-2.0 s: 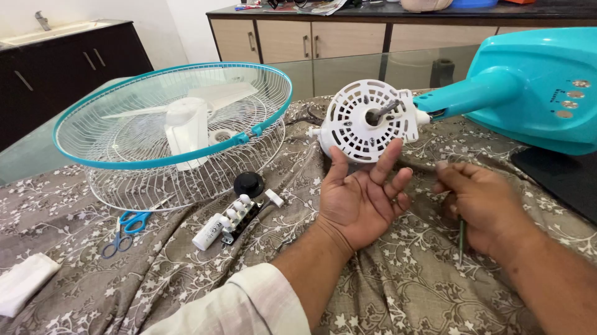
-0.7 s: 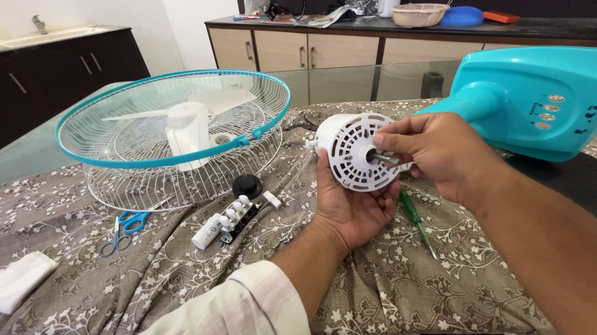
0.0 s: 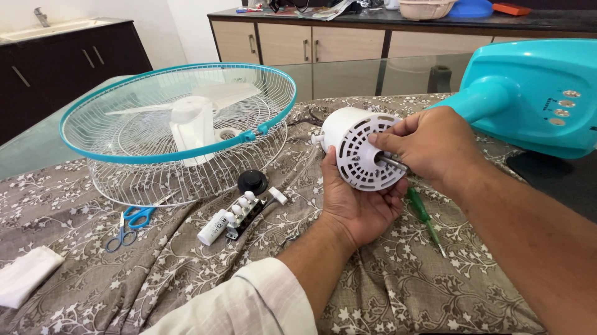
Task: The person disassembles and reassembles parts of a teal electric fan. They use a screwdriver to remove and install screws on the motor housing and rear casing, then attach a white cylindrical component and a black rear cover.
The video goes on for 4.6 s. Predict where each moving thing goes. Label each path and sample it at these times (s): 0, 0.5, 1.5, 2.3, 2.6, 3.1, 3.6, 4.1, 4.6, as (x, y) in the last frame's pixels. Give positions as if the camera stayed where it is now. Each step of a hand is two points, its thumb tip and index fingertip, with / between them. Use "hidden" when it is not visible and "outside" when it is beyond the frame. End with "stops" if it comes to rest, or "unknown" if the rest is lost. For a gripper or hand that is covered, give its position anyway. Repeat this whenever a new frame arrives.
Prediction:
green screwdriver: (424, 218) (424, 218) (424, 218) (424, 218) (424, 218) (472, 192) (426, 157) (425, 169) (424, 168)
left hand: (325, 144)/(389, 155) (325, 144)/(388, 155) (330, 145)/(392, 155) (324, 146)/(387, 155) (325, 146)/(388, 154) (328, 145)/(387, 154) (329, 146)/(381, 151) (341, 147)/(385, 152) (341, 147)/(384, 152)
right hand: (373, 142)/(385, 144) (377, 143)/(384, 145) (376, 146)/(386, 146) (380, 135)/(381, 136) (418, 178)/(432, 176) (473, 162)/(467, 168) (447, 167)/(425, 153) (429, 176)/(429, 162) (428, 178)/(426, 158)

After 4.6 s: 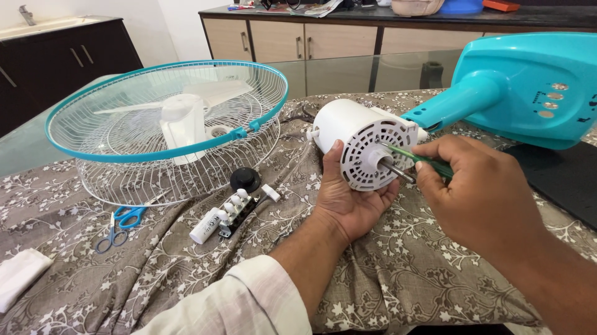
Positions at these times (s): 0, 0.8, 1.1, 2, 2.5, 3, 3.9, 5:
green screwdriver: (416, 159) (415, 152) (415, 154) (407, 150) (418, 146) (418, 150) (417, 152) (396, 146)
left hand: (334, 140)/(377, 145) (347, 141)/(381, 147) (346, 140)/(382, 146) (341, 140)/(384, 147) (338, 138)/(382, 146) stops
right hand: (420, 170)/(418, 150) (418, 161)/(433, 155) (424, 150)/(426, 162) (408, 157)/(422, 154) (418, 154)/(430, 142) (414, 156)/(426, 143) (409, 157)/(420, 144) (406, 153)/(411, 145)

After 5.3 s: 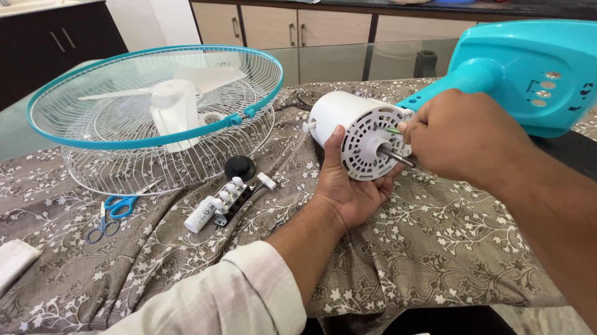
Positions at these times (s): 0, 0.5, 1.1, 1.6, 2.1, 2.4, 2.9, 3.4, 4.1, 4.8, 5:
teal fan body with white motor housing: (465, 82) (465, 85) (461, 83) (455, 95) (452, 84) (452, 85) (460, 87) stops
green screwdriver: (394, 131) (392, 136) (393, 133) (442, 167) (464, 190) (455, 186) (442, 182) (451, 190) (372, 213) (188, 190) (189, 193)
left hand: (333, 126)/(382, 138) (333, 126)/(384, 138) (333, 124)/(384, 137) (317, 134)/(356, 132) (315, 126)/(336, 118) (316, 130)/(326, 126) (326, 137)/(334, 125) (439, 191)/(438, 173) (353, 226)/(358, 216) (176, 218)/(181, 205) (184, 189)/(185, 177)
right hand: (406, 131)/(420, 144) (401, 144)/(417, 143) (402, 130)/(404, 133) (457, 175)/(460, 178) (478, 197)/(471, 175) (476, 193)/(468, 174) (470, 195)/(462, 181) (473, 201)/(470, 182) (395, 228)/(392, 201) (409, 224)/(418, 219) (409, 223)/(417, 217)

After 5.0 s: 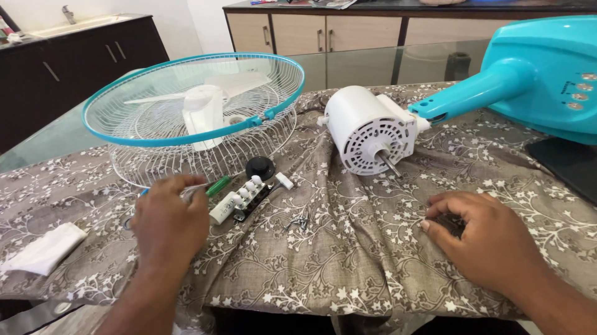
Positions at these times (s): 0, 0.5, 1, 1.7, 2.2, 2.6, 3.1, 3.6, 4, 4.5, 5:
teal fan body with white motor housing: (487, 87) (487, 87) (492, 87) (493, 76) (474, 70) (480, 70) (480, 68) (495, 73) (525, 100) (429, 224) (454, 330)
left hand: (205, 186)/(207, 175) (404, 190)/(397, 187) (408, 157)/(411, 174) (368, 105)/(366, 110) (340, 82)/(344, 82) (425, 83)/(422, 102) (568, 125)/(496, 92) (548, 127)/(510, 112) (457, 151)/(449, 129) (299, 205)/(315, 182) (321, 236)/(318, 194)
right hand: (426, 229)/(437, 223) (420, 227)/(431, 217) (423, 225)/(437, 219) (430, 224)/(443, 220) (439, 222)/(449, 226) (490, 192)/(484, 191) (519, 205)/(542, 185) (518, 202)/(543, 182) (557, 225)/(585, 208) (585, 257)/outside (567, 255)/outside

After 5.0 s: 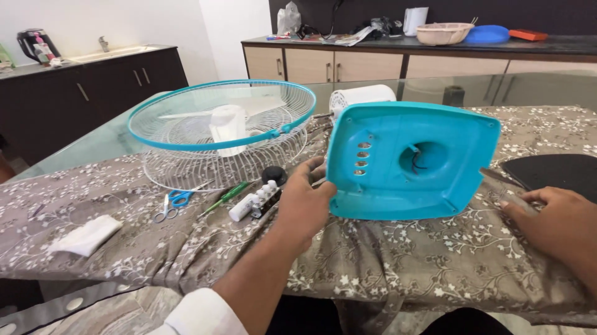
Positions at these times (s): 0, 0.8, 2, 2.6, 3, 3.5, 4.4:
teal fan body with white motor housing: (407, 156) (389, 159) (389, 159) (376, 139) (378, 136) (379, 133) (387, 134)
black switch block with white push buttons: (266, 199) (277, 184) (288, 137) (365, 143) (354, 138) stops
left hand: (331, 185)/(325, 160) (261, 200)/(254, 184) (268, 154)/(283, 162) (349, 162)/(310, 137) (349, 169)/(319, 151) (346, 170)/(322, 160) (292, 164)/(285, 152)
right hand: (504, 205)/(528, 197) (432, 214)/(437, 207) (380, 180)/(385, 168) (363, 146)/(366, 144) (351, 140)/(361, 137) (348, 137)/(361, 141) (361, 163)/(371, 180)

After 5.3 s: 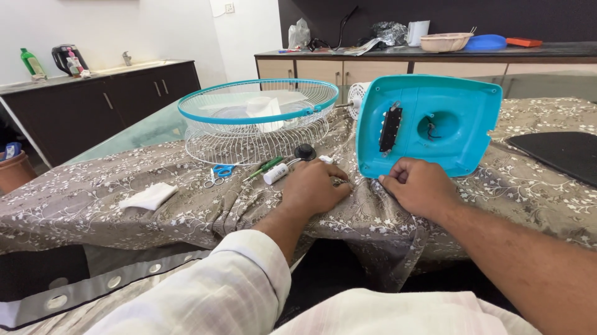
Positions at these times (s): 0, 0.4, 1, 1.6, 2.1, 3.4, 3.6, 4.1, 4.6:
left hand: (347, 189)/(344, 179) (319, 173)/(324, 163) (331, 182)/(330, 180) (332, 182)/(331, 175) (329, 178)/(327, 172) (380, 167)/(360, 150) (371, 165)/(355, 147) (373, 170)/(335, 137) (376, 173)/(348, 142)
right hand: (380, 181)/(392, 183) (381, 183)/(394, 186) (381, 184)/(391, 186) (382, 184)/(393, 186) (382, 185)/(392, 184) (388, 179)/(390, 175) (390, 170)/(388, 170) (387, 162)/(387, 163) (386, 161)/(386, 165)

